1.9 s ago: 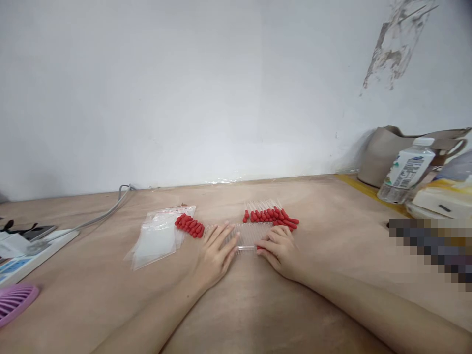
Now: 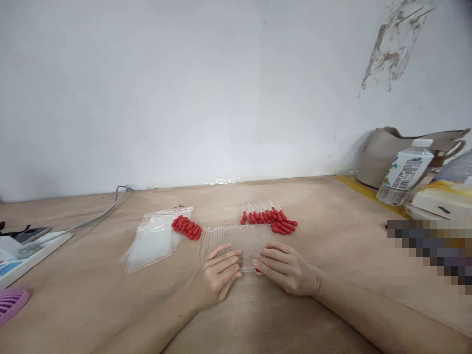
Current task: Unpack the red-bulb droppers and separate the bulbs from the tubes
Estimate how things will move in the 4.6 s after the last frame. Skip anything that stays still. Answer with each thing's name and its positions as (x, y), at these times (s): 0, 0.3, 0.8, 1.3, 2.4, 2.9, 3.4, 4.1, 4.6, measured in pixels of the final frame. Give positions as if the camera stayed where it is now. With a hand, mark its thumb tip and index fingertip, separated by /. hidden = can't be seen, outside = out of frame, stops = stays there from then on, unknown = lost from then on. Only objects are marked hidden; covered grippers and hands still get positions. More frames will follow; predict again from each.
red rubber dropper bulb: (257, 270) (272, 252) (302, 213) (294, 219) hidden hidden hidden hidden hidden
clear glass dropper tube: (246, 269) (231, 252) (204, 228) (205, 236) hidden hidden hidden hidden hidden
red rubber dropper bulb: (283, 215) (283, 215) (283, 215) (283, 215) hidden (279, 208) (261, 253) (257, 264) (259, 268)
clear glass dropper tube: hidden hidden hidden hidden hidden (273, 203) (245, 253) (249, 261) (249, 265)
left hand: (239, 272)/(246, 271) (221, 258)/(227, 253) (199, 237)/(206, 226) (202, 238)/(207, 233) (216, 244)/(220, 237) (216, 245)/(220, 238) (236, 254)/(244, 241) (246, 264)/(249, 261) (243, 270)/(249, 267)
right hand: (264, 269)/(254, 267) (274, 255)/(266, 253) (301, 216)/(302, 215) (297, 223)/(295, 221) (278, 211)/(280, 213) (275, 203)/(278, 212) (270, 253)/(265, 252) (256, 264)/(254, 261) (261, 266)/(254, 264)

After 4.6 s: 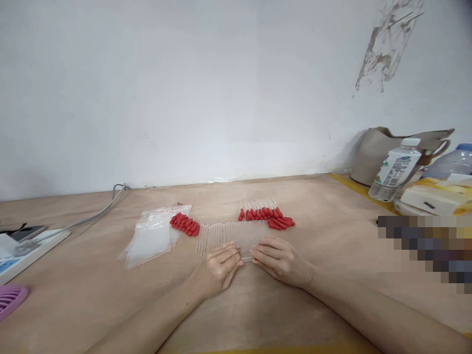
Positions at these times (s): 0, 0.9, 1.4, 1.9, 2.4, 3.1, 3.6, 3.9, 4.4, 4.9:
red rubber dropper bulb: (254, 260) (302, 207) (295, 211) (292, 215) hidden hidden hidden hidden hidden hidden
clear glass dropper tube: (246, 259) (208, 224) (204, 230) hidden hidden hidden hidden hidden hidden hidden
red rubber dropper bulb: hidden (279, 212) (279, 212) (279, 212) (279, 212) (280, 210) (273, 221) (260, 246) (254, 253) (257, 259)
clear glass dropper tube: hidden hidden hidden hidden hidden (274, 202) (261, 214) (249, 247) (249, 252) (250, 259)
left hand: (240, 263)/(246, 261) (201, 231)/(205, 224) (203, 234)/(206, 231) (209, 237)/(208, 232) (219, 248)/(225, 239) (219, 248)/(225, 240) (221, 242)/(227, 228) (243, 251)/(251, 241) (248, 257)/(252, 253) (245, 262)/(251, 260)
right hand: (258, 260)/(251, 258) (294, 206)/(293, 204) (296, 211)/(295, 211) (290, 213)/(288, 218) (285, 210)/(286, 213) (281, 206)/(282, 215) (277, 223)/(278, 226) (268, 246)/(270, 251) (255, 254)/(252, 252) (258, 260)/(253, 256)

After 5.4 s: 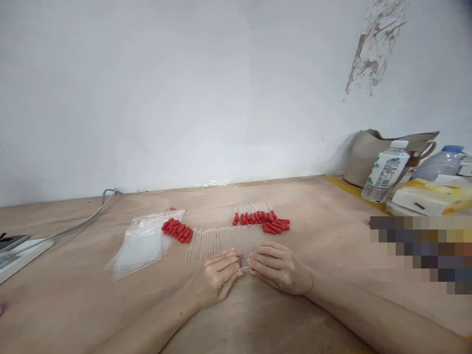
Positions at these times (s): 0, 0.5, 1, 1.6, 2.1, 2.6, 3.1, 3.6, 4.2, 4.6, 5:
red rubber dropper bulb: (252, 268) (253, 265) (255, 265) (253, 269) (256, 269) (296, 211) (286, 213) (291, 215) (284, 219) stops
clear glass dropper tube: (244, 268) (244, 265) (246, 265) (245, 269) (244, 270) (193, 233) (200, 237) hidden hidden hidden hidden
left hand: (239, 273)/(246, 270) (238, 269)/(243, 266) (240, 269)/(246, 262) (241, 273)/(244, 270) (236, 275)/(243, 272) (192, 235)/(198, 227) (200, 243)/(204, 234) (207, 268)/(216, 241) (221, 277)/(233, 257) stops
right hand: (255, 270)/(249, 267) (254, 270)/(249, 261) (249, 270)/(248, 262) (252, 270)/(250, 267) (259, 270)/(250, 267) (290, 212)/(291, 209) (289, 214)/(289, 211) (287, 215)/(286, 214) (288, 213)/(284, 217) (275, 208)/(281, 213) (271, 207)/(274, 209)

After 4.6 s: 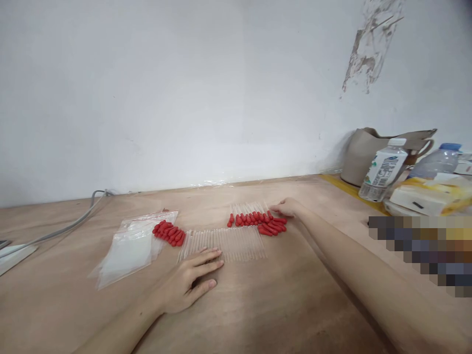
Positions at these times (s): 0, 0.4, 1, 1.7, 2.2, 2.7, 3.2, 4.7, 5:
red rubber dropper bulb: (270, 214) (269, 210) (252, 257) (244, 270) (247, 272) (248, 273) (248, 271) (283, 218) hidden
clear glass dropper tube: hidden (265, 202) (238, 258) (238, 270) (238, 272) (236, 273) (236, 271) hidden hidden
left hand: (210, 282)/(225, 262) (210, 281)/(225, 262) (222, 267)/(235, 253) (237, 275)/(241, 266) (233, 277)/(236, 273) (229, 279)/(233, 272) (228, 277)/(232, 272) (197, 256)/(201, 254) (198, 255)/(201, 252)
right hand: (271, 209)/(277, 213) (268, 207)/(270, 210) (253, 260)/(249, 257) (245, 272)/(244, 271) (249, 275)/(243, 270) (249, 275)/(243, 271) (250, 273)/(244, 269) (281, 217)/(278, 214) (280, 216)/(277, 214)

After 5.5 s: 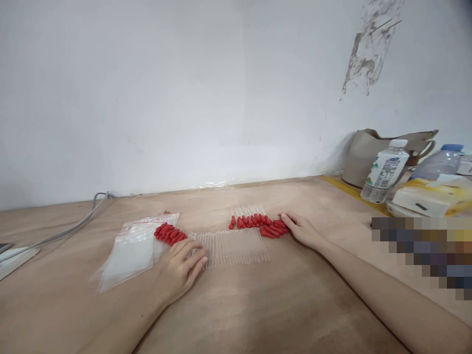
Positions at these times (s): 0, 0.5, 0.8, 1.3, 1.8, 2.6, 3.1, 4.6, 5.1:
red rubber dropper bulb: (268, 220) (268, 220) (262, 217) (265, 218) (250, 259) (252, 271) (285, 222) hidden hidden
clear glass dropper tube: hidden hidden (255, 210) (255, 211) (239, 262) (239, 272) (198, 232) hidden hidden
left hand: (203, 260)/(210, 253) (225, 295)/(240, 276) (224, 294)/(239, 276) (222, 286)/(235, 265) (233, 267)/(239, 258) (232, 277)/(239, 273) (191, 241)/(196, 234) (203, 255)/(208, 245) (205, 257)/(211, 247)
right hand: (282, 216)/(276, 218) (272, 216)/(271, 212) (253, 216)/(258, 218) (263, 216)/(262, 217) (254, 260)/(249, 256) (252, 274)/(245, 269) (286, 222)/(280, 216) (278, 208)/(278, 214) (268, 222)/(270, 220)

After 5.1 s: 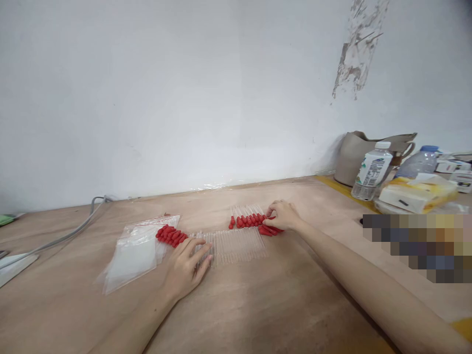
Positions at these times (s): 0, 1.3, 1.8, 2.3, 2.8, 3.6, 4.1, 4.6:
red rubber dropper bulb: (268, 216) (245, 265) (248, 272) (261, 254) (284, 202) (276, 213) hidden hidden
clear glass dropper tube: (260, 210) (239, 265) (239, 271) (223, 260) (202, 234) hidden hidden hidden
left hand: (208, 255)/(213, 246) (235, 267)/(240, 264) (232, 276)/(239, 272) (215, 267)/(221, 263) (196, 243)/(204, 234) (211, 255)/(213, 245) stops
right hand: (266, 221)/(269, 219) (244, 265)/(242, 262) (249, 274)/(243, 270) (263, 259)/(256, 252) (283, 206)/(282, 200) (274, 209)/(272, 215) (261, 211)/(264, 215) (260, 211)/(263, 213)

